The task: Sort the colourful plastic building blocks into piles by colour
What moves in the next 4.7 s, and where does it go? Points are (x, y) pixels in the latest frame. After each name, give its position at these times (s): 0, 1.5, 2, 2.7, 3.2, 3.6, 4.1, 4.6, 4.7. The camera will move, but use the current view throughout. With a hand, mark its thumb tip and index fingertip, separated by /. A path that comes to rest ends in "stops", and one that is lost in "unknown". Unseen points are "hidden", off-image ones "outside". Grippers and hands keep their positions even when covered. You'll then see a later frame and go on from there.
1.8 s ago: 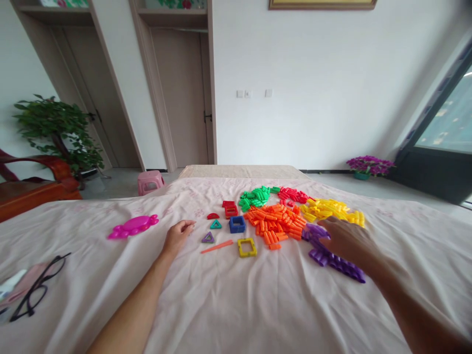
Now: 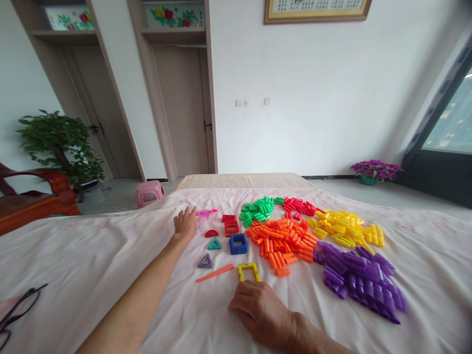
pink plastic toy plate: (204, 213) (216, 213) stops
left hand: (195, 217)/(196, 209) (182, 251)/(179, 240) (174, 254)/(177, 245) stops
right hand: (237, 310)/(231, 317) (239, 330)/(232, 331) (240, 353)/(231, 337) (239, 341)/(234, 338) (239, 336)/(234, 335) (238, 332)/(234, 334) (239, 327)/(235, 332) stops

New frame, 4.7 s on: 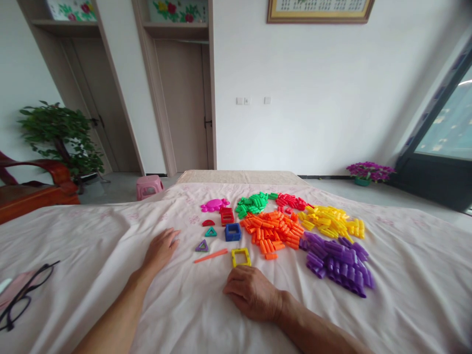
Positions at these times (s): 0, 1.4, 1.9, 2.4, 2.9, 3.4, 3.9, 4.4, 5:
thin orange stick: (211, 256) (212, 254) (212, 246) (204, 240) (190, 233) (179, 229) (174, 229) (176, 227) (181, 230)
yellow square frame tile: (240, 258) (240, 258) (240, 258) (240, 258) (240, 258) (240, 258) (234, 269) stops
left hand: (176, 240)/(179, 232) (207, 258)/(204, 257) (205, 250)/(203, 255) (197, 247)/(198, 249) (185, 241)/(184, 241) (174, 241)/(174, 240) (171, 239)/(171, 237) (173, 237)/(174, 235) (174, 237)/(177, 237)
right hand: (231, 294)/(226, 298) (231, 289)/(225, 292) (243, 260)/(237, 259) (249, 255)/(242, 244) (245, 258)/(237, 252) (242, 257)/(236, 258) (239, 259)/(233, 262) stops

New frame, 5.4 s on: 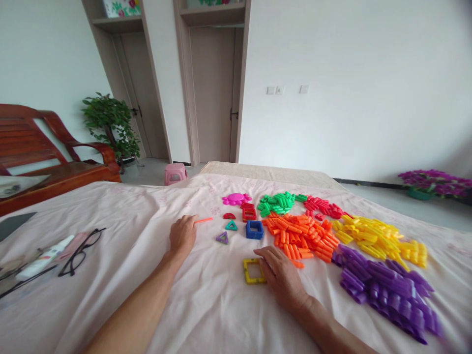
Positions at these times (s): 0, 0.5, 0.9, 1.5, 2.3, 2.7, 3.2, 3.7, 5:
yellow square frame tile: (254, 270) (257, 272) (227, 237) (204, 225) stops
teal triangle tile: (232, 226) (232, 226) (232, 226) (231, 225) (214, 219) stops
stack of blue square tiles: (254, 229) (254, 229) (254, 229) (254, 229) (257, 230) (239, 228) (218, 230) stops
stack of red square tiles: (249, 211) (249, 211) (249, 211) (249, 211) (249, 211) (249, 211) (249, 211) (249, 211) (239, 217)
left hand: (195, 224)/(199, 218) (264, 292)/(266, 260) (230, 241)/(232, 228) (242, 248)/(244, 236) (257, 237)/(259, 237) (236, 231)/(240, 237) (207, 220)/(205, 214) (199, 218)/(199, 223) (201, 219)/(202, 224)
right hand: (263, 260)/(254, 256) (270, 252)/(264, 244) (270, 258)/(262, 252) (270, 259)/(261, 254) (273, 259)/(263, 252) (273, 260)/(263, 252) (271, 260)/(261, 254) (261, 265)/(248, 260) (244, 217)/(243, 213)

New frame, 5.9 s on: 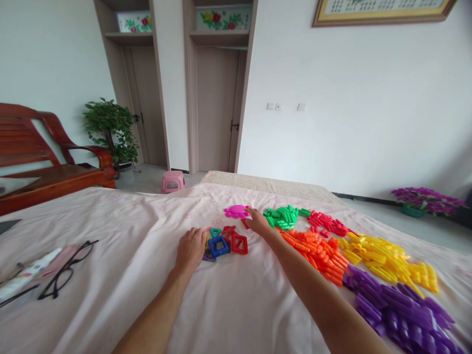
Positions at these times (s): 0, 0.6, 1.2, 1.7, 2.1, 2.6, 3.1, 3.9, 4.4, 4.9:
pink plastic toy plate: (237, 211) (236, 210) (230, 218) (229, 219) (243, 227) (290, 238) (334, 227) (268, 228) (343, 234) (431, 296)
pile of orange blocks: (317, 252) (317, 252) (317, 252) (317, 252) (317, 252) (317, 252) (317, 252) (267, 261) (270, 265) (270, 265)
left hand: (205, 233)/(203, 239) (205, 233)/(204, 239) (204, 233)/(204, 239) (204, 233)/(204, 238) (205, 233)/(204, 239) (207, 239)/(210, 239) (219, 241)/(222, 238) (232, 249)/(230, 233) (243, 262)/(243, 240) (256, 279)/(261, 260)
right hand: (248, 220)/(244, 212) (246, 219)/(241, 213) (241, 225)/(234, 217) (238, 226)/(237, 221) (252, 230)/(252, 229) (302, 251)/(301, 249) (352, 242)/(349, 236) (277, 239)/(275, 237) (351, 240)/(351, 237) (425, 298)/(430, 300)

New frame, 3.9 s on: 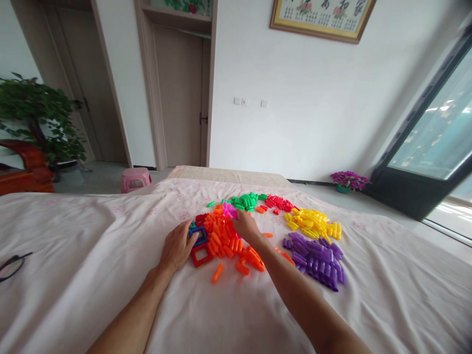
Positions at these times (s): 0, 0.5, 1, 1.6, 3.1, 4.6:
pink plastic toy plate: (231, 212) (285, 209) (334, 241) (252, 223) (256, 217) (297, 219)
pile of orange blocks: (225, 238) (226, 240) (226, 240) (221, 234) (195, 224) (185, 230)
pile of purple blocks: (317, 259) (317, 259) (315, 259) (258, 249) (214, 236) (202, 230)
left hand: (195, 234)/(194, 220) (204, 242)/(205, 224) (213, 253)/(219, 237) (237, 281)/(241, 269) (219, 253)/(227, 246) (237, 244)/(240, 235)
right hand: (235, 219)/(235, 218) (287, 212)/(288, 209) (329, 243)/(333, 244) (258, 230)/(257, 227) (258, 220)/(259, 222) (304, 222)/(303, 224)

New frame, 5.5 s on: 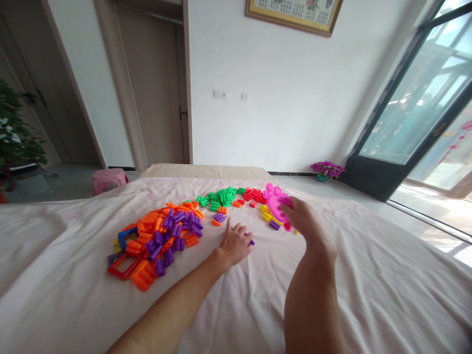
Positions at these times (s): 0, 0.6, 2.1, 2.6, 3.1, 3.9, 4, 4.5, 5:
pink plastic toy plate: (278, 203) (255, 217) (291, 201) (247, 202) (285, 199) (226, 211) (211, 212) (263, 215) (257, 247)
pile of yellow blocks: (271, 215) (271, 215) (282, 214) (251, 226) (244, 233) (224, 240) (218, 243) (223, 248) (222, 248)
left hand: (253, 247)/(251, 240) (189, 218)/(193, 214) unknown
right hand: (283, 207)/(283, 212) (262, 222)/(259, 220) (302, 210)/(297, 202) (261, 214)/(254, 207) (294, 212)/(291, 204) (234, 223)/(232, 222) (219, 222)/(217, 222) (270, 226)/(268, 225) (255, 260)/(254, 251)

